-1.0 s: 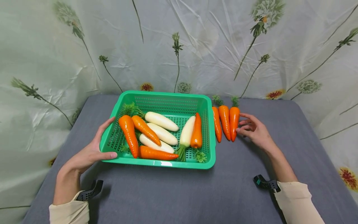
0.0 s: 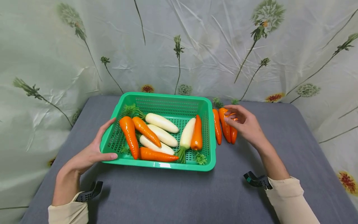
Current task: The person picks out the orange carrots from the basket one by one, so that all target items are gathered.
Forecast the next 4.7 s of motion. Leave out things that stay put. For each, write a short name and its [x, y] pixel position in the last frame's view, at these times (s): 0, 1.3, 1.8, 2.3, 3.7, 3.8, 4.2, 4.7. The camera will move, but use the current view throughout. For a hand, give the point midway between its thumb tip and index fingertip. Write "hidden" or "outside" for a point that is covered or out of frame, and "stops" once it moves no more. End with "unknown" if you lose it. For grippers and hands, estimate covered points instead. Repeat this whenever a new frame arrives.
right hand: [223, 114] [185, 119] [170, 124] [164, 128] [151, 141] [150, 141] [151, 140] [155, 144]

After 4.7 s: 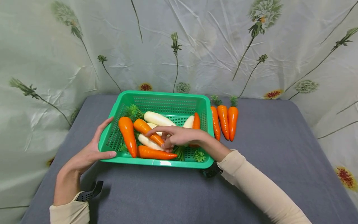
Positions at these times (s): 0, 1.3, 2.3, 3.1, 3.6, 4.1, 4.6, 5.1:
orange toy carrot: [149, 132] [165, 109] [181, 100] [198, 98] [209, 98] [222, 101] [230, 105] [237, 109]
right hand: [154, 143] [164, 123] [180, 115] [195, 112] [207, 112] [219, 113] [228, 117] [235, 120]

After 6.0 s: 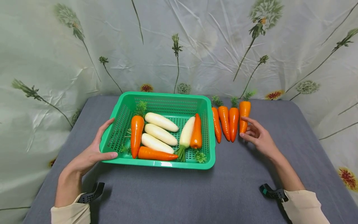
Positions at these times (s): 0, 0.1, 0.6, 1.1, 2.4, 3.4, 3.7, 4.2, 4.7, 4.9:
right hand: [240, 126] [240, 127] [239, 130] [240, 129] [212, 120] [186, 126] [177, 131] [169, 135] [162, 147] [162, 150]

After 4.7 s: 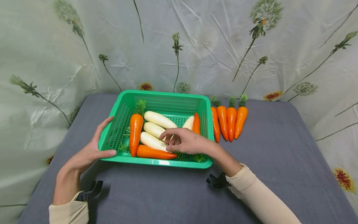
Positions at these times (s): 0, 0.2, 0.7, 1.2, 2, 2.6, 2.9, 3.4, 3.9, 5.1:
orange toy carrot: [156, 153] [156, 153] [155, 153] [151, 152] [153, 140] [172, 116] [186, 109] [198, 105] [206, 104] [235, 111]
orange toy carrot: [135, 134] [135, 134] [135, 134] [128, 133] [133, 119] [171, 123] stops
right hand: [161, 146] [161, 149] [161, 153] [160, 157] [162, 149] [175, 127] [186, 119] [197, 116] [205, 114] [234, 118]

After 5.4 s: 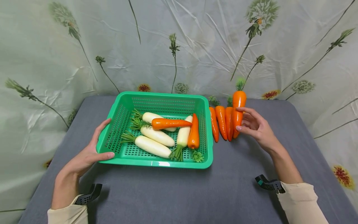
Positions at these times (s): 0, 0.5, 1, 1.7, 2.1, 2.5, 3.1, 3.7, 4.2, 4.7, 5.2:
orange toy carrot: [238, 113] [245, 115] [250, 119] [249, 123] [249, 123] [249, 123] [253, 125] stops
right hand: [237, 119] [243, 124] [247, 126] [245, 129] [245, 129] [246, 125] [238, 118] [223, 115] [208, 113] [194, 115] [182, 117]

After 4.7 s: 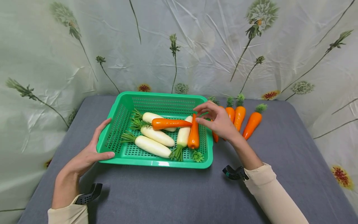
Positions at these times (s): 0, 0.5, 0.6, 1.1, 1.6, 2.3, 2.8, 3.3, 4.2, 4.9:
orange toy carrot: [169, 124] [169, 124] [169, 124] [169, 124] [169, 124] [168, 122] [174, 110] [189, 104] [210, 100] [226, 103]
right hand: [194, 116] [183, 117] [181, 117] [175, 118] [174, 120] [173, 121] [176, 111] [187, 106] [207, 104] [224, 106]

